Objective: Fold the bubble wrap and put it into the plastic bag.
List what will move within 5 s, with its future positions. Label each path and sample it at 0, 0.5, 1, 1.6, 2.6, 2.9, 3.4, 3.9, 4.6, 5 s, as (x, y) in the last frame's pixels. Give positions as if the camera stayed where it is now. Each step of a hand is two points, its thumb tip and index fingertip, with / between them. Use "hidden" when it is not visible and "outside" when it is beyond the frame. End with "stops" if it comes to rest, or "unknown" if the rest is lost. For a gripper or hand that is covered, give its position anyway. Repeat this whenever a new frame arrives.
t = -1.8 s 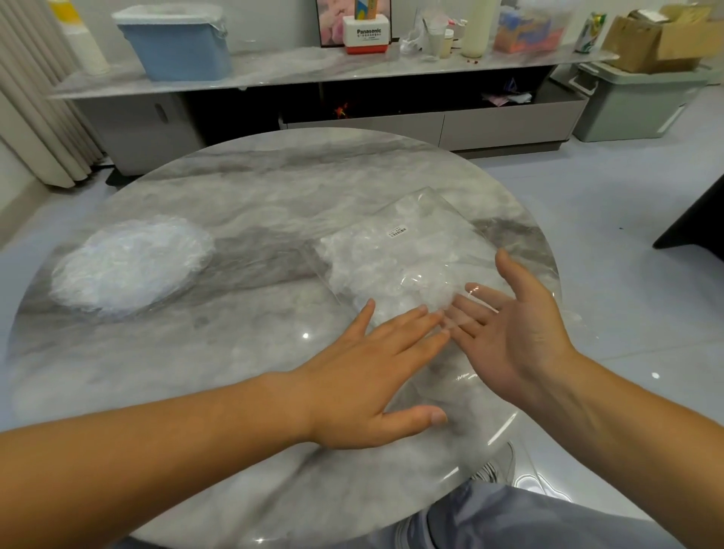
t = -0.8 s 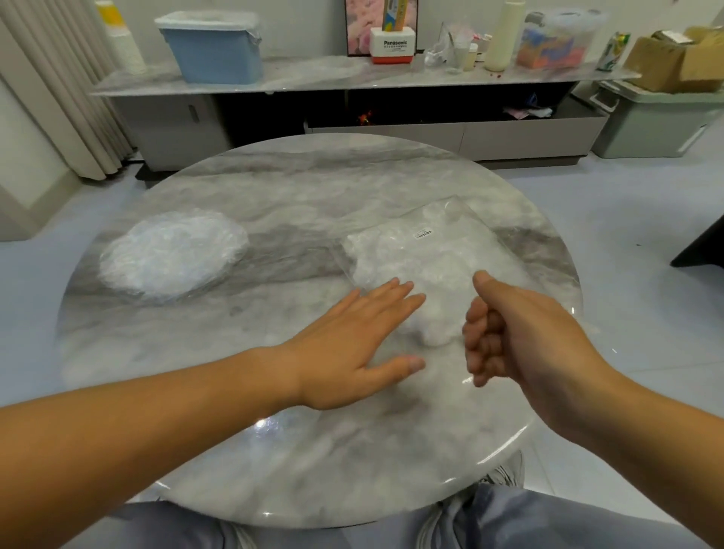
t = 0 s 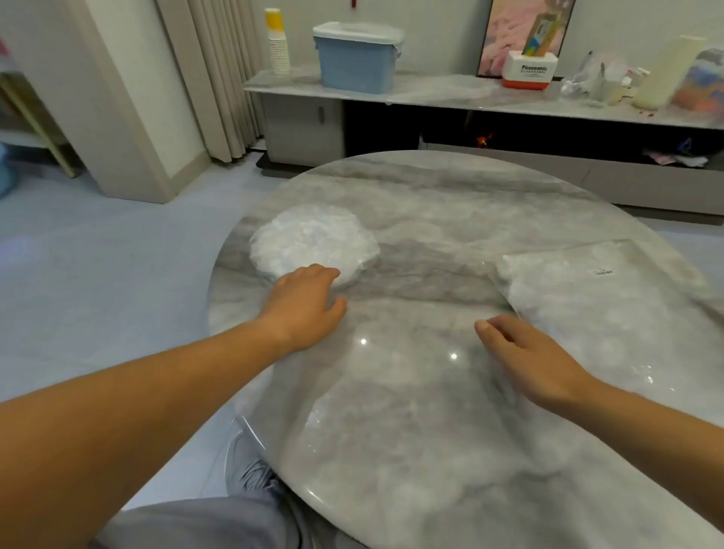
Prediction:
clear crinkled plastic wrap: hidden hidden hidden hidden (446, 387) (447, 387) (447, 386) (455, 393) (446, 406) (451, 405)
left hand: (343, 296)/(337, 270) (338, 287)/(321, 298) (353, 275)/(337, 264) (353, 259)/(327, 230) (421, 465)/(431, 431) (431, 480)/(434, 451) (436, 455)/(441, 452) (443, 464)/(428, 432) (428, 412)/(411, 375) (451, 394)/(421, 336)
right hand: (480, 320)/(476, 338) (477, 333)/(468, 344) (473, 340)/(462, 356) (480, 335)/(472, 356) (468, 485)/(457, 444) (460, 474)/(457, 452) (455, 480)/(451, 438) (474, 434)/(475, 445) (466, 421)/(478, 401) (467, 419)/(477, 395)

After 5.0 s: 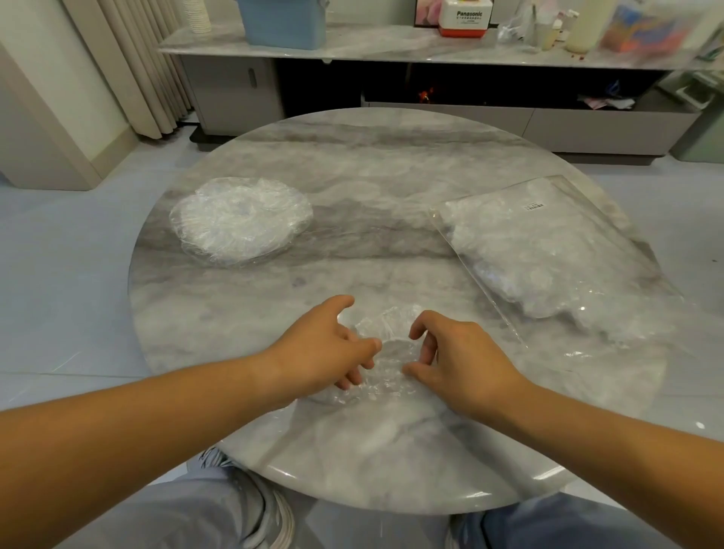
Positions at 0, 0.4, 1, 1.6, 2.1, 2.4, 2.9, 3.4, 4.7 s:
clear crinkled plastic wrap: (385, 353) (385, 355) (387, 354) (371, 367) (360, 365) (350, 364) (350, 357) (389, 371) (416, 371)
left hand: (380, 342)/(353, 291) (365, 329)/(367, 335) (363, 310)/(357, 313) (375, 321)/(378, 368) (366, 342)/(335, 321) (361, 344)/(310, 347) (348, 341)/(329, 340) (377, 320)/(384, 357) (397, 309)/(404, 348)
right hand: (401, 364)/(410, 340) (413, 305)/(408, 319) (419, 304)/(414, 324) (405, 350)/(395, 354) (400, 412)/(394, 393) (396, 425)/(389, 391) (392, 424)/(370, 366) (411, 430)/(393, 391) (412, 358)/(447, 363)

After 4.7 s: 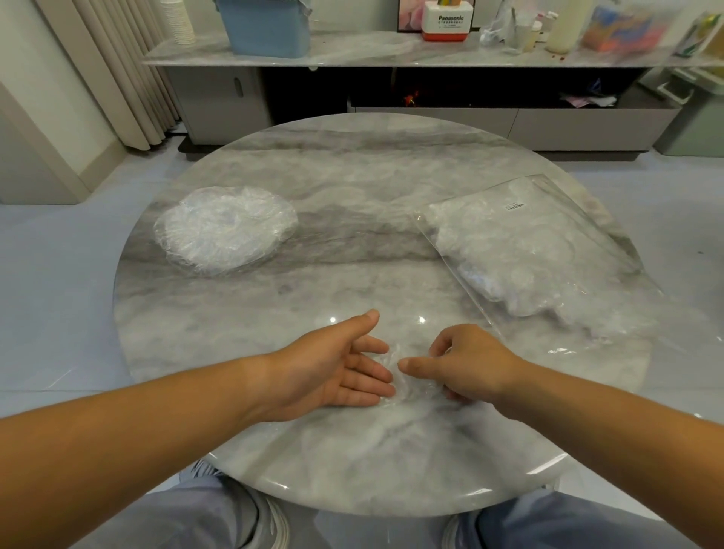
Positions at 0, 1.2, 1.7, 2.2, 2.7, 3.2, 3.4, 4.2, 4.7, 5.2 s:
clear plastic bag: (533, 260) (533, 260) (533, 260) (533, 260) (550, 259) (545, 253) (542, 259) (533, 252) stops
clear crinkled plastic wrap: (400, 374) (372, 379) (408, 343) (634, 280) (615, 353) hidden hidden hidden hidden hidden
left hand: (378, 313)/(389, 351) (369, 334)/(372, 366) (389, 319)/(404, 330) (531, 322)/(534, 315) (588, 357)/(555, 279) (600, 376)/(574, 284) (609, 390)/(582, 298) (576, 381)/(563, 297) (532, 364)/(545, 284) (289, 267)/(278, 244)
right hand: (397, 361)/(432, 365) (369, 448)/(358, 383) (412, 337)/(414, 341) (637, 228)/(608, 269) (662, 288)/(590, 349) (632, 244)/(517, 274) (622, 220)/(514, 253) (600, 217)/(517, 254) (617, 261)/(581, 324) (379, 306)/(384, 296)

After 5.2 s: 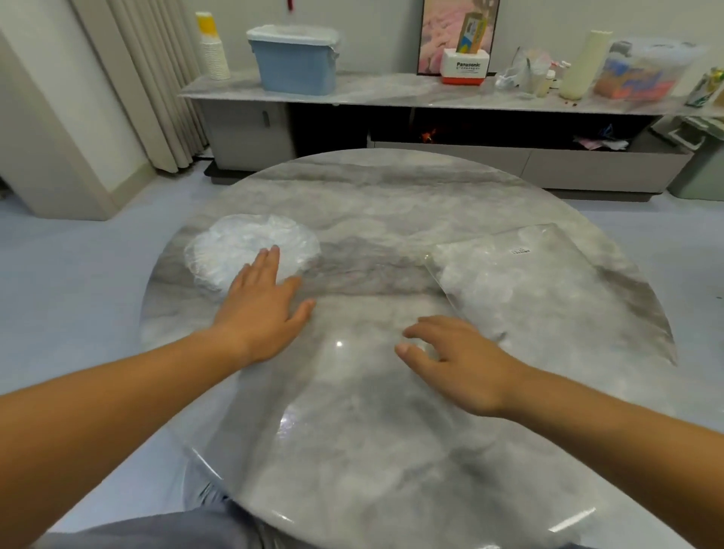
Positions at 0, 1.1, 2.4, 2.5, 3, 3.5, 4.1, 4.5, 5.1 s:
clear crinkled plastic wrap: hidden hidden (363, 385) (363, 386) (382, 361) (384, 373) (383, 376) (384, 375) (391, 384)
left hand: (311, 299)/(299, 274) (285, 280)/(278, 276) (379, 510)/(391, 460) (371, 504)/(384, 471) (368, 440)/(378, 388) (367, 436)/(361, 428) (370, 413)/(363, 410) (363, 396)/(356, 404) (362, 394)/(350, 390)
right hand: (399, 344)/(402, 332) (398, 354)/(397, 346) (401, 449)/(392, 390) (403, 463)/(394, 411) (412, 457)/(407, 419) (411, 460)/(408, 426) (400, 456)/(400, 422) (411, 393)/(427, 423) (409, 389)/(427, 370)

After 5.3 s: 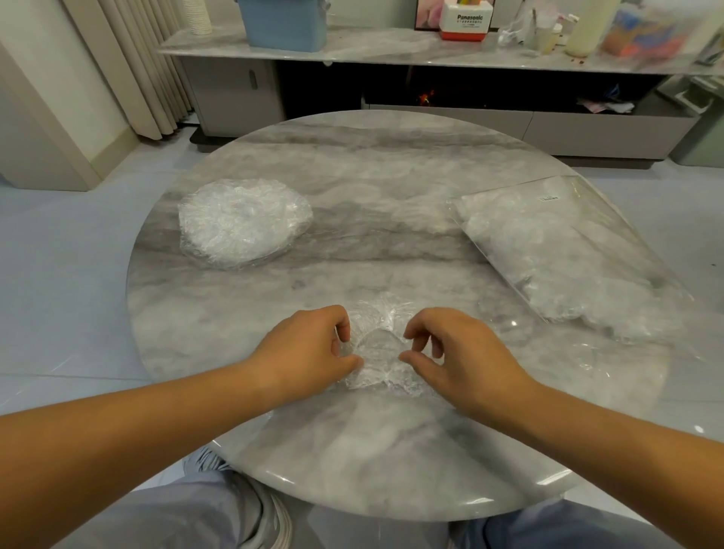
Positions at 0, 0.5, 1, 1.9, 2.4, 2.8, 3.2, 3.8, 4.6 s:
clear crinkled plastic wrap: (384, 349) (394, 339) (408, 377) (382, 376) (361, 379) (360, 379) (379, 379) (421, 391) (406, 377)
left hand: (363, 357)/(345, 340) (364, 319)/(327, 286) (376, 327)/(360, 305) (358, 361)/(349, 386) (348, 349)/(339, 355) (353, 369)/(319, 369) (377, 359)/(363, 361) (396, 359)/(408, 368) (398, 351)/(415, 377)
right hand: (399, 354)/(404, 335) (410, 317)/(421, 303) (420, 306)/(420, 323) (406, 383)/(409, 377) (399, 440)/(385, 391) (397, 441)/(380, 389) (395, 446)/(379, 397) (441, 379)/(425, 382) (400, 369)/(398, 376)

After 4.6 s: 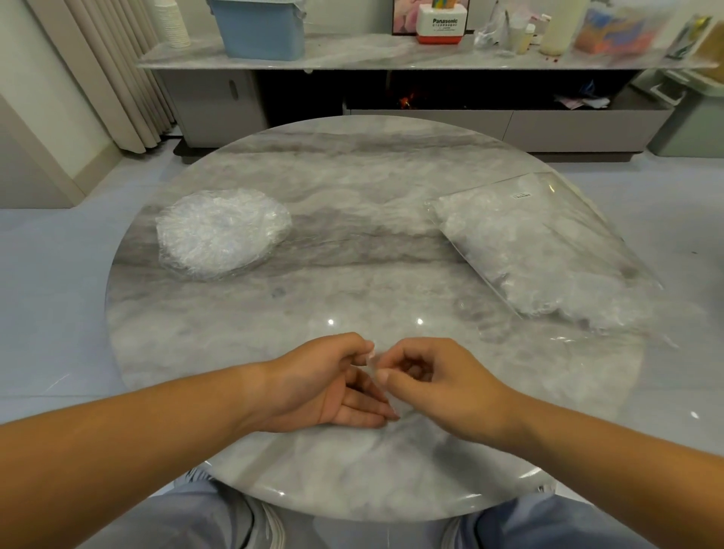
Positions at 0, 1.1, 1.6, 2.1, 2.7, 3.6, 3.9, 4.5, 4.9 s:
clear crinkled plastic wrap: (382, 379) (373, 374) (424, 314) (634, 266) hidden hidden hidden hidden hidden
left hand: (374, 354)/(393, 379) (370, 356)/(360, 377) (390, 288)/(409, 299) (544, 301)/(553, 285) (611, 336)/(563, 276) (561, 358)/(544, 300) (520, 351)/(518, 297) (254, 256)/(244, 240) (236, 243)/(228, 236)
right hand: (375, 372)/(373, 379) (381, 452)/(375, 396) (465, 292)/(427, 319) outside/(655, 264) (628, 249)/(539, 278) (610, 260)/(559, 277) (600, 259)/(564, 320) (369, 316)/(369, 324) (355, 312)/(359, 324)

